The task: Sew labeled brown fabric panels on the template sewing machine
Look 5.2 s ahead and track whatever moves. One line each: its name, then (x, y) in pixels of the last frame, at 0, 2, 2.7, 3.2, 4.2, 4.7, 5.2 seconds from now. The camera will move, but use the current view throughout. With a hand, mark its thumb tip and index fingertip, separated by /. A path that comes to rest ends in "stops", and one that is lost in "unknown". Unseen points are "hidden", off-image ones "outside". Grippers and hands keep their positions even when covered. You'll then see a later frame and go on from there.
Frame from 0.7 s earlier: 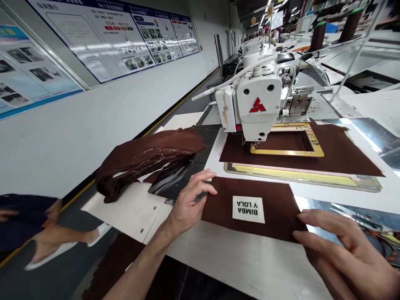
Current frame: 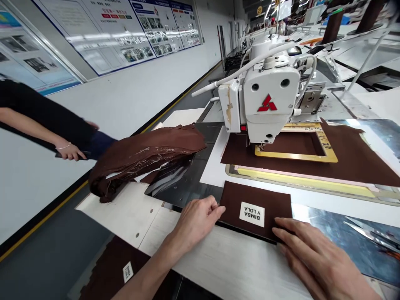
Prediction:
small brown fabric piece with white BIMBA Y LOLA label: (254, 212) (259, 226) (272, 249) (284, 270) hidden hidden (259, 195)
left hand: (224, 208)/(212, 220) (236, 225)/(217, 237) (252, 220)/(254, 223) (262, 226)/(246, 242) unknown
right hand: (288, 253)/(274, 235) (279, 216)/(279, 221) (278, 216)/(288, 232) (287, 229)/(310, 249) unknown

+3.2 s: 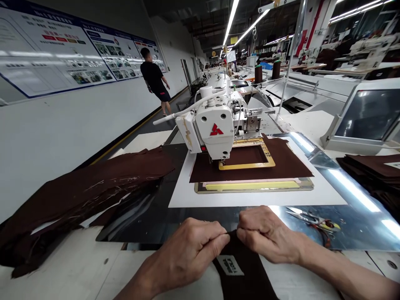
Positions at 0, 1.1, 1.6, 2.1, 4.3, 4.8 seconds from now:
small brown fabric piece with white BIMBA Y LOLA label: (241, 270) hidden hidden (222, 208) hidden (257, 151)

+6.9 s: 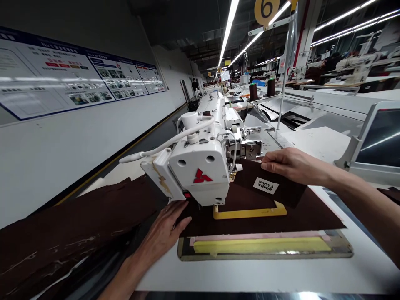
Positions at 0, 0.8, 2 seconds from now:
small brown fabric piece with white BIMBA Y LOLA label: (269, 185) (251, 197) (247, 198)
left hand: (188, 220)/(190, 202) (213, 228)/(219, 219) (216, 223)/(220, 211)
right hand: (263, 168)/(273, 175) (240, 182)/(241, 183) (234, 183)/(236, 183)

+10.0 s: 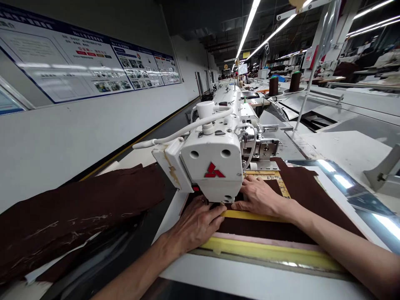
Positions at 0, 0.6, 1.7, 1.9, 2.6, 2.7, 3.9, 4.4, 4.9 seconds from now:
small brown fabric piece with white BIMBA Y LOLA label: (244, 201) (244, 201) (244, 200) (244, 199) (244, 199) (244, 199) (243, 198) (248, 198) (252, 208)
left hand: (221, 218)/(228, 208) (220, 219)/(229, 209) (218, 218)/(228, 210) (217, 217)/(229, 209) (219, 219)/(230, 210) (219, 220)/(231, 210) (217, 219)/(227, 208) (216, 222)/(227, 209) (215, 236)/(229, 222)
right hand: (233, 204)/(232, 192) (233, 206)/(230, 191) (233, 206)/(229, 190) (233, 207)/(229, 190) (234, 206)/(232, 191) (234, 206)/(232, 192) (233, 203)/(233, 191) (233, 206)/(232, 189) (234, 217)/(232, 198)

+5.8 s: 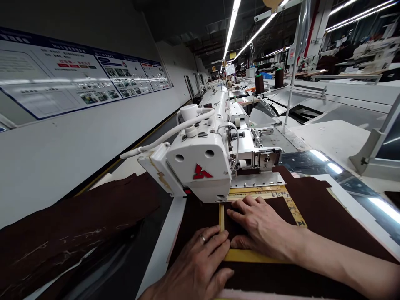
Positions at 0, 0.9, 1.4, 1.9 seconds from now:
left hand: (227, 271)/(235, 245) (238, 242)/(232, 212) (240, 239)/(234, 211) (244, 223)/(237, 207)
right hand: (231, 240)/(228, 215) (254, 243)/(243, 222) (265, 237)/(258, 211) (266, 234)/(262, 210)

